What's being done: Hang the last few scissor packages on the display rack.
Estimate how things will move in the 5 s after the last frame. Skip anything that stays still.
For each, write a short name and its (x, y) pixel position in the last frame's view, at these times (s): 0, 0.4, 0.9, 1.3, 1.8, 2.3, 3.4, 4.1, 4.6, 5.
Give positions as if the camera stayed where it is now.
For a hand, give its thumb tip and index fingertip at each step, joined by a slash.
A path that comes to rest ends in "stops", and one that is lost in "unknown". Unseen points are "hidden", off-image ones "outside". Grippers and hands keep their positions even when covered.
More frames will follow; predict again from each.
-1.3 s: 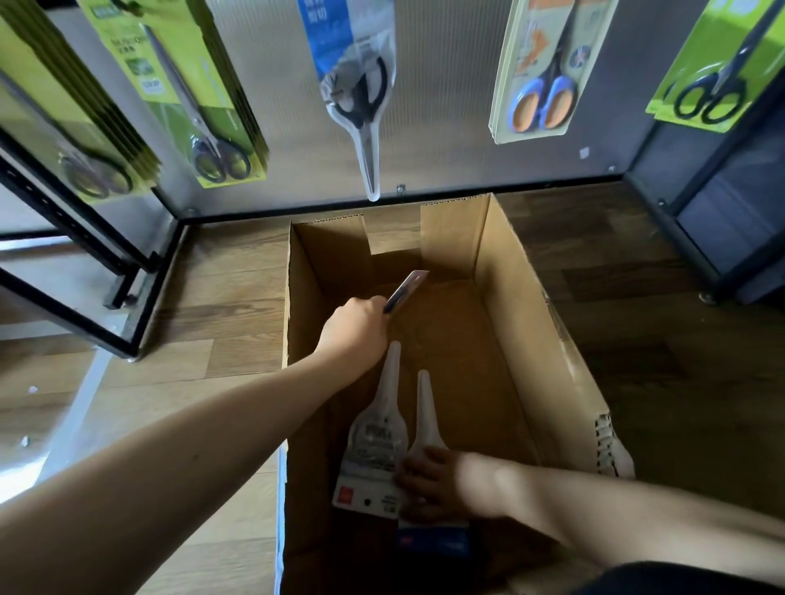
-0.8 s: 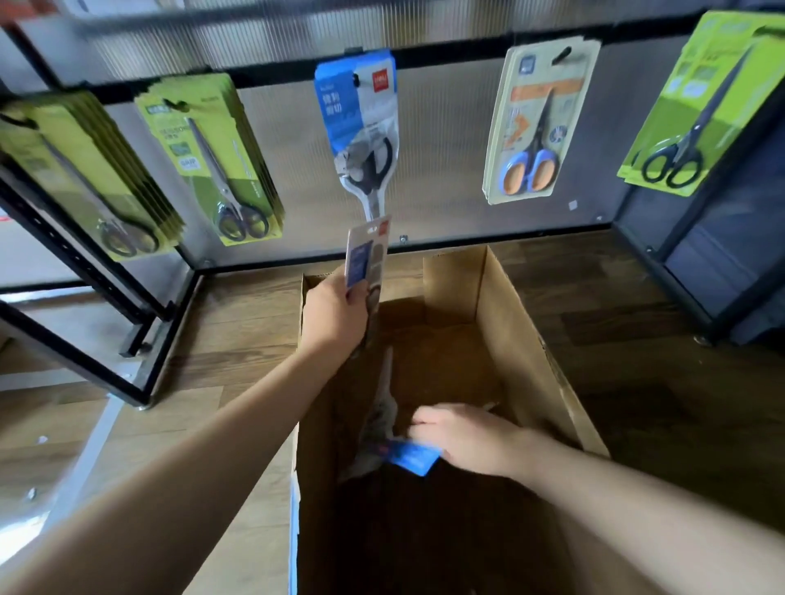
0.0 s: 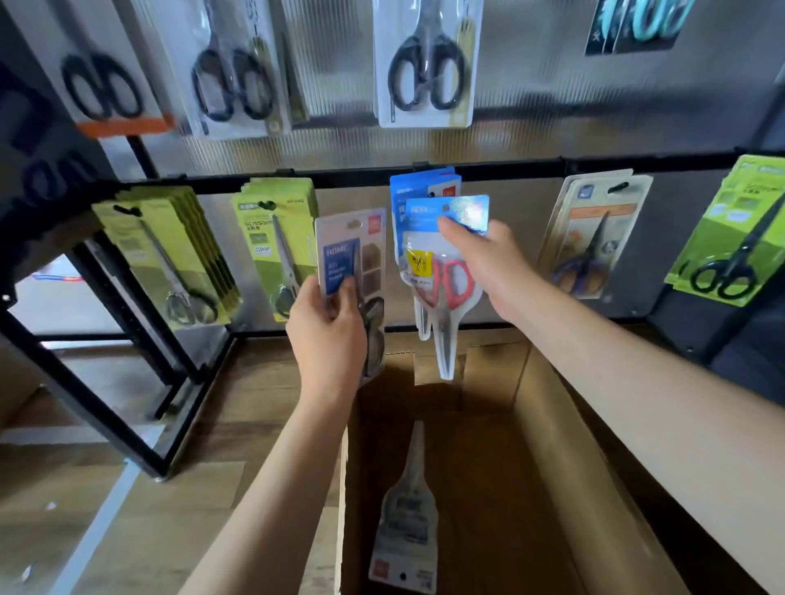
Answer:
grey HOME pack of metal scissors: (356, 292) (356, 299) (363, 299) (368, 304) (505, 254) outside outside outside outside hidden
blue pack of red-handled scissors: (444, 270) (437, 262) (436, 264) (437, 259) (424, 250) stops
left hand: (344, 276)/(351, 278) (344, 281)/(348, 277) (349, 281)/(355, 283) (356, 285)/(362, 284) (506, 231)/(505, 231) outside outside outside (567, 272)/(558, 264) (431, 437)/(432, 417)
right hand: (434, 220)/(434, 228) (428, 210)/(428, 211) (423, 211)/(430, 217) (425, 211)/(429, 219) (577, 228)/(580, 224) (778, 275)/outside outside outside (612, 274)/(632, 223) (478, 422)/(471, 375)

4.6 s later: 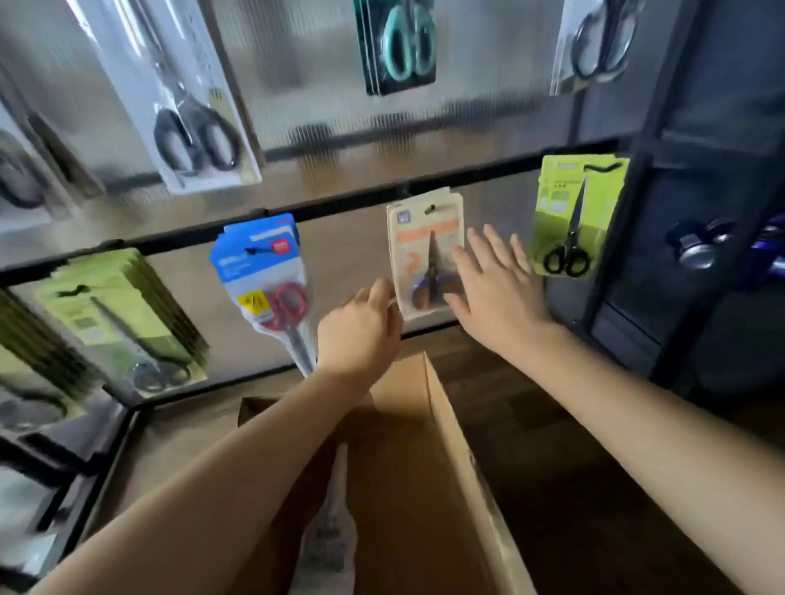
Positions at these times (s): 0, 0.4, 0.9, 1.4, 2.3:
blue-and-white pack of dark-handled scissors: (329, 537) (329, 537) (334, 544) (342, 499) (282, 290)
left hand: (398, 299)/(393, 291) (321, 484)/(323, 460) outside/(327, 522) (310, 530)/(325, 519) (239, 258)/(242, 256)
right hand: (447, 288)/(455, 238) (368, 453)/(354, 408) (384, 515)/(365, 473) (388, 489)/(375, 449) (377, 413)/(368, 367)

